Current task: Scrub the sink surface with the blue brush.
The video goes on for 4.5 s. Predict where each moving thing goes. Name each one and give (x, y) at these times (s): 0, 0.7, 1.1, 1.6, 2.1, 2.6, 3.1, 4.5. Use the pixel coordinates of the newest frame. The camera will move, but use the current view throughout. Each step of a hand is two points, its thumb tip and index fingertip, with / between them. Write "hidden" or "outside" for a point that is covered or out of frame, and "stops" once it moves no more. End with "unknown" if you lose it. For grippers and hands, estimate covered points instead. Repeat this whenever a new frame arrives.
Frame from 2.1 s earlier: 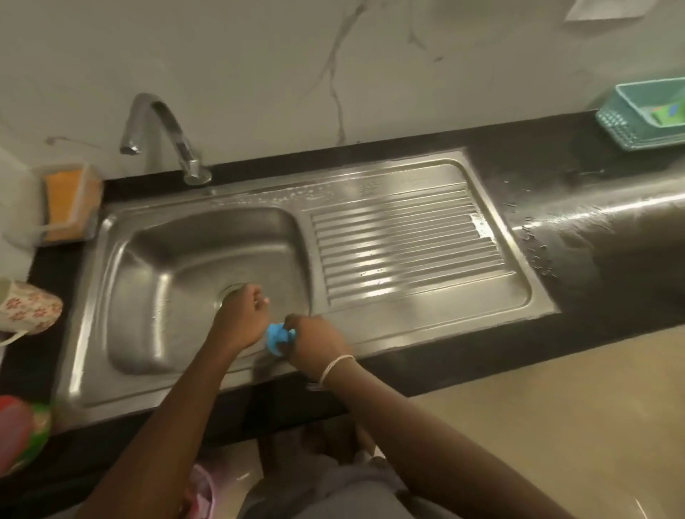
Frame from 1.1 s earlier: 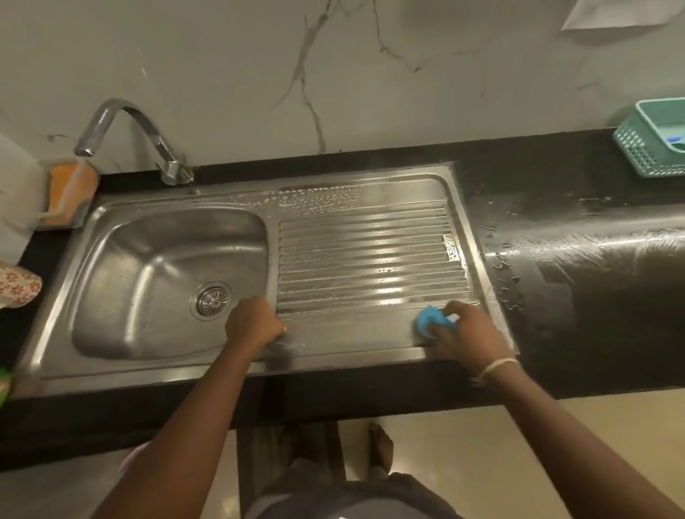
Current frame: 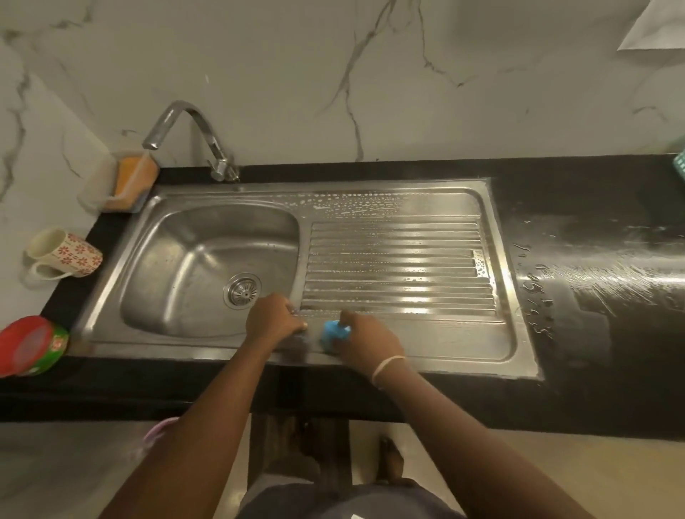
blue scrub brush: (337, 333) (225, 321) (242, 330) (13, 299) (52, 295) (85, 291) (144, 299) (216, 329)
left hand: (308, 326)/(299, 320) (189, 329)/(198, 319) (149, 333)/(164, 320) (4, 338)/outside (24, 349)/outside (24, 354)/outside (113, 323)/(109, 285) (103, 303)/(109, 276)
right hand: (330, 343)/(340, 329) (213, 330)/(231, 322) (230, 339)/(249, 328) (6, 306)/(21, 293) (12, 353)/(21, 340) (81, 290)/(87, 290) (137, 294)/(148, 304) (212, 332)/(215, 326)

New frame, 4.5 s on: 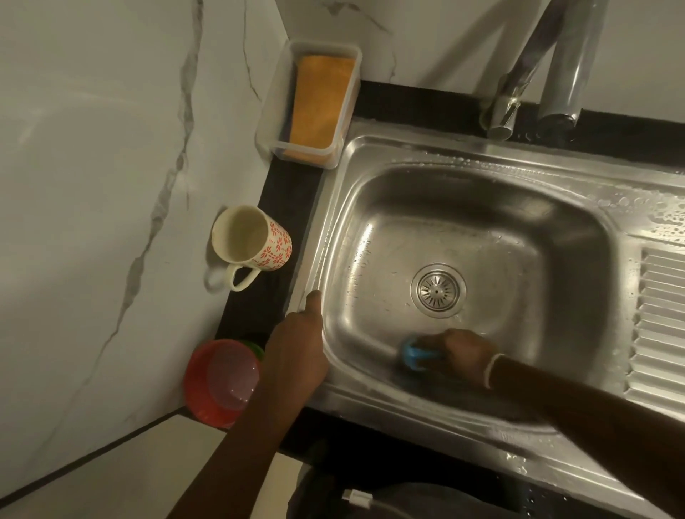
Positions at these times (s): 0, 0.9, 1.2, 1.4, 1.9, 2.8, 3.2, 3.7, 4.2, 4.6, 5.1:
blue scrub brush: (421, 354) (362, 256) (384, 300) (437, 228) (381, 274) (397, 242) (462, 267) (526, 279) (451, 249) (502, 260) (383, 323)
left hand: (314, 332)/(316, 288) (315, 305)/(324, 282) (321, 311)/(325, 284) (320, 310)/(326, 282) (319, 323)/(325, 294) (314, 341)/(321, 301) (315, 339)/(322, 304) (321, 324)/(324, 291) (327, 326)/(326, 291) (323, 320)/(325, 290) (315, 328)/(321, 302)
right hand: (422, 363)/(414, 344) (366, 261)/(369, 253) (381, 304)/(382, 293) (433, 234)/(440, 224) (381, 281)/(381, 265) (393, 247)/(400, 230) (451, 269)/(456, 263) (515, 283)/(523, 281) (438, 257)/(450, 247) (491, 263)/(512, 249) (386, 335)/(389, 312)

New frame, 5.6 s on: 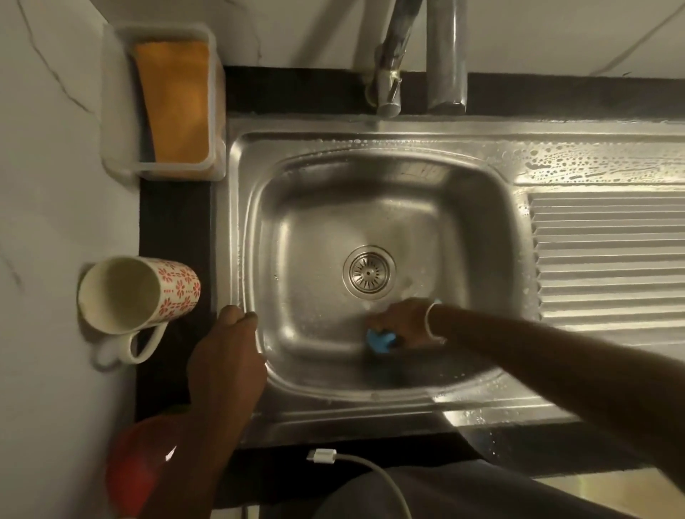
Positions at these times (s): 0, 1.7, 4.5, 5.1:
blue scrub brush: (381, 339) (444, 241) (465, 346) (280, 267)
left hand: (256, 354)/(253, 319) (310, 256)/(291, 211) (295, 361)/(277, 328) (256, 348)/(260, 316)
right hand: (390, 352)/(374, 334) (443, 242)/(461, 236) (449, 344)/(465, 326) (289, 265)/(288, 273)

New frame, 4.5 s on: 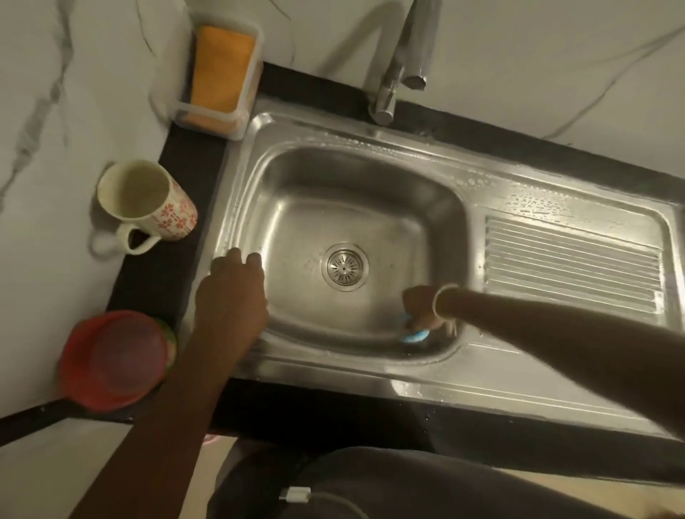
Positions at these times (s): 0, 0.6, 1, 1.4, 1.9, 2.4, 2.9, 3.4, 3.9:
blue scrub brush: (415, 333) (268, 223) (266, 277) (288, 188) (292, 166) (273, 190) (280, 115) (514, 172) (501, 190)
left hand: (262, 296)/(254, 263) (232, 271)/(242, 249) (246, 259)/(251, 238) (242, 264)/(247, 243) (237, 257)/(237, 248) (243, 261)/(244, 245) (226, 301)/(222, 286) (262, 281)/(249, 258) (76, 290)/(59, 252)
right hand: (401, 328)/(418, 317) (276, 225)/(274, 227) (267, 263)/(270, 257) (292, 191)/(291, 184) (292, 174)/(289, 163) (268, 194)/(283, 184) (281, 115)/(293, 106) (512, 173)/(518, 179) (493, 197)/(509, 187)

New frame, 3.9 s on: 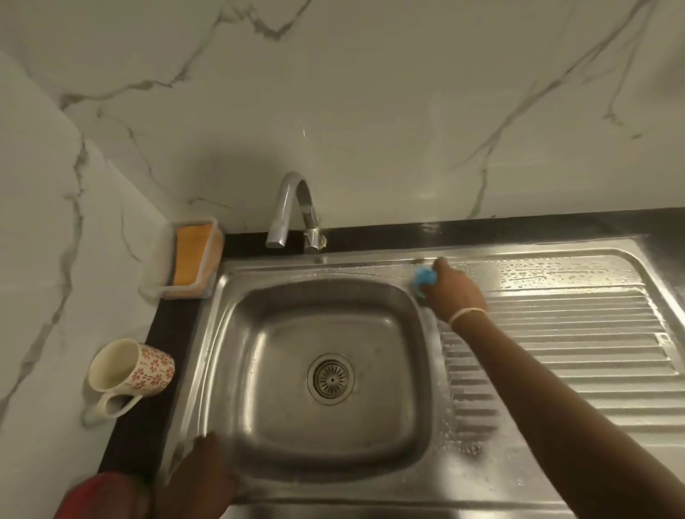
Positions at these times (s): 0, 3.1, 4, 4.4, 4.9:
blue scrub brush: (426, 279) (415, 300) (200, 447) outside (68, 517)
left hand: (75, 460)/(69, 426) (237, 481)/(229, 462) (156, 509)/(125, 463) outside/(39, 487) outside/(37, 489)
right hand: (420, 287)/(433, 274) (387, 326)/(392, 326) (194, 452)/(202, 428) outside/(98, 502) outside/(66, 500)

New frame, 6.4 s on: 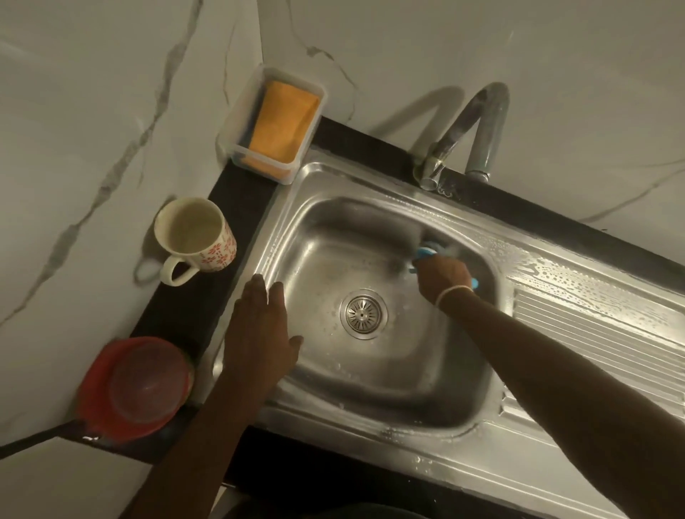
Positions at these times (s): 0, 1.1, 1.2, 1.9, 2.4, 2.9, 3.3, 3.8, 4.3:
blue scrub brush: (432, 257) (410, 253) (448, 270) (465, 279) (480, 311) (369, 380) (332, 377) (239, 400) (114, 426)
left hand: (305, 333)/(276, 280) (290, 327)/(276, 283) (291, 329)/(276, 285) (291, 341)/(279, 298) (312, 379)/(291, 325) (315, 404)/(295, 359) (292, 378)/(273, 329) (236, 329)/(215, 317) (138, 376)/(107, 344)
right hand: (421, 271)/(419, 265) (407, 261)/(404, 257) (440, 280)/(438, 278) (472, 283)/(473, 277) (438, 300)/(437, 296) (370, 375)/(372, 371) (333, 355)/(336, 372) (221, 356)/(227, 353) (86, 424)/(121, 378)

